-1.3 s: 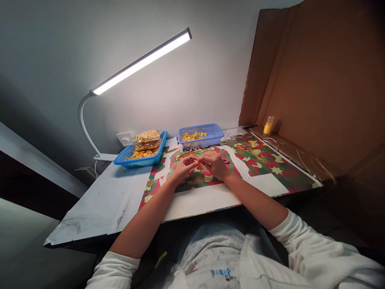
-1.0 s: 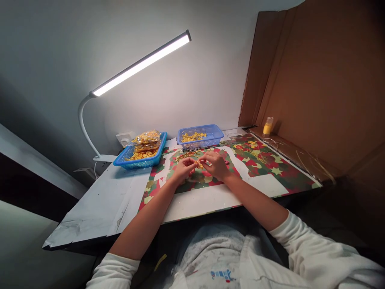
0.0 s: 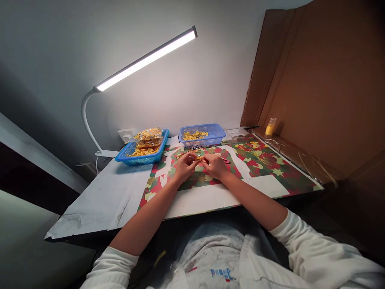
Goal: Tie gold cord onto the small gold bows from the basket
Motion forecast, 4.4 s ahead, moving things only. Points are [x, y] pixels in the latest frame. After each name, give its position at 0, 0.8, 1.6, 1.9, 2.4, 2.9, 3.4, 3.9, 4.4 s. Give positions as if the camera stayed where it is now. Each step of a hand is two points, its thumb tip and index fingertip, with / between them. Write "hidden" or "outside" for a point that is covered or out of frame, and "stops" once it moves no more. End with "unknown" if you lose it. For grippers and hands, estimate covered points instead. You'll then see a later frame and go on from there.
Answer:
small gold bow with cord loop: [200, 160] [201, 160] [201, 161] [201, 162] [202, 162] [203, 165] [207, 181] stops
red-handled thread snips: [226, 161] [226, 161] [226, 161] [226, 161] [226, 161] [223, 160] [221, 159] [217, 152] [212, 177]
left hand: [201, 161]/[196, 160] [199, 160]/[196, 162] [198, 162]/[199, 164] [198, 164]/[197, 166] [198, 164]/[197, 166] [204, 166]/[202, 162] [205, 183]/[208, 182] [209, 184]/[208, 186] [207, 182]/[206, 183]
right hand: [203, 161]/[204, 164] [204, 160]/[206, 164] [204, 163]/[206, 166] [203, 163]/[206, 167] [205, 162]/[207, 165] [203, 165]/[205, 169] [217, 161]/[222, 159] [221, 154]/[220, 159] [211, 177]/[216, 185]

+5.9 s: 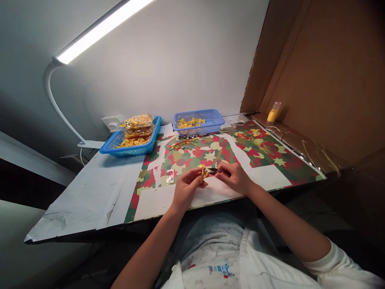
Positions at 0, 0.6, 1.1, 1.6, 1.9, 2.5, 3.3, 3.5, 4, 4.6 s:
red-handled thread snips: [217, 171] [220, 174] [218, 175] [218, 175] [217, 175] [216, 174] [215, 176] [215, 176] [221, 164] [227, 159]
left hand: [205, 175]/[205, 170] [210, 179]/[207, 168] [211, 183]/[210, 170] [212, 181]/[210, 169] [212, 181]/[210, 168] [210, 180]/[209, 167] [210, 181]/[208, 167] [210, 180]/[208, 167] [207, 175]/[202, 170] [202, 180]/[201, 178]
right hand: [214, 174]/[222, 177] [216, 179]/[223, 177] [214, 180]/[220, 178] [214, 179]/[220, 177] [214, 180]/[218, 177] [213, 179]/[218, 177] [213, 179]/[214, 176] [213, 179]/[215, 176] [217, 167]/[223, 166] [228, 161]/[229, 160]

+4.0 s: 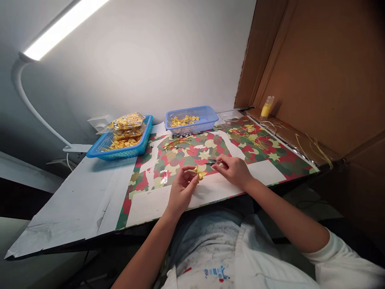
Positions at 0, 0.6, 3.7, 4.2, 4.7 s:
red-handled thread snips: [215, 162] [221, 157] hidden hidden hidden
left hand: [200, 175]/[196, 169] [195, 180]/[194, 179] unknown
right hand: [212, 166]/[218, 164] [223, 159]/[224, 157] [203, 149]/[202, 152] stops

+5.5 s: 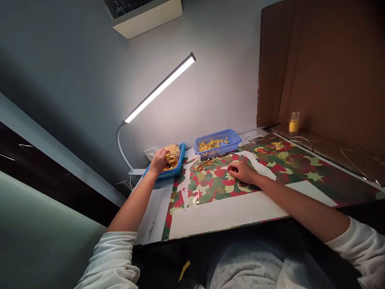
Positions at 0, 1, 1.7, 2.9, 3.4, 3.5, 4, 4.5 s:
handful of small gold bows: [167, 154] [207, 169] stops
handful of small gold bows: hidden hidden hidden hidden hidden [171, 165] [164, 159] [198, 164]
left hand: [165, 156]/[170, 155] [183, 166]/[186, 161] [196, 179]/[196, 182] [162, 167]/[164, 170] [174, 168]/[174, 169] [175, 169]/[176, 168] [167, 157]/[172, 156] [203, 163]/[203, 163]
right hand: [229, 171]/[228, 173] [230, 173]/[229, 176] [221, 181]/[216, 177] [223, 180]/[218, 178] [223, 180]/[218, 178] [223, 180]/[218, 178] [223, 180]/[218, 179] [223, 177]/[220, 177]

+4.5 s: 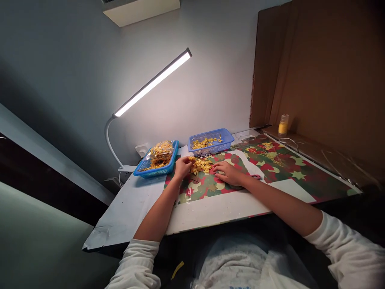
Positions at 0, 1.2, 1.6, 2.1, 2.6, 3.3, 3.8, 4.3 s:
length of gold cord: hidden hidden [211, 156] [213, 158] [218, 160] [222, 155] hidden hidden
left hand: [196, 160]/[196, 161] [194, 157]/[195, 162] [197, 163]/[195, 161] [209, 160]/[209, 160] [209, 174]/[207, 171] stops
right hand: [215, 174]/[212, 174] [200, 170]/[201, 171] [215, 158]/[217, 161] [212, 159]/[214, 161] [220, 159]/[222, 163] [223, 155]/[224, 157] [314, 136]/[316, 133] [314, 146]/[321, 141]

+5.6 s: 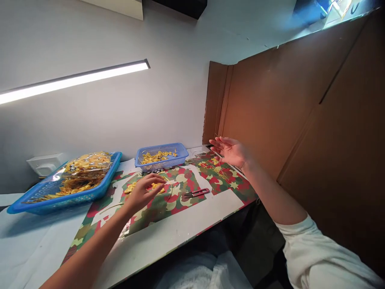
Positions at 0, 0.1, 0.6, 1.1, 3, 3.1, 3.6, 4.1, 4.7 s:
length of gold cord: [210, 148] [199, 147] [194, 158] [180, 184] hidden [197, 151] [166, 183] stops
left hand: [165, 185]/[166, 186] [181, 176]/[184, 175] [206, 164]/[207, 164] [193, 192]/[192, 199] [156, 208]/[158, 202] [155, 204]/[159, 197] [156, 195]/[152, 197] [158, 184]/[159, 181] [155, 182]/[156, 183]
right hand: [218, 137]/[207, 141] [212, 139]/[201, 140] [196, 161]/[194, 161] [195, 183]/[195, 184] [244, 128]/[239, 133] [211, 142]/[210, 145] [165, 185]/[165, 186] [166, 182]/[167, 184] [166, 181]/[167, 184]

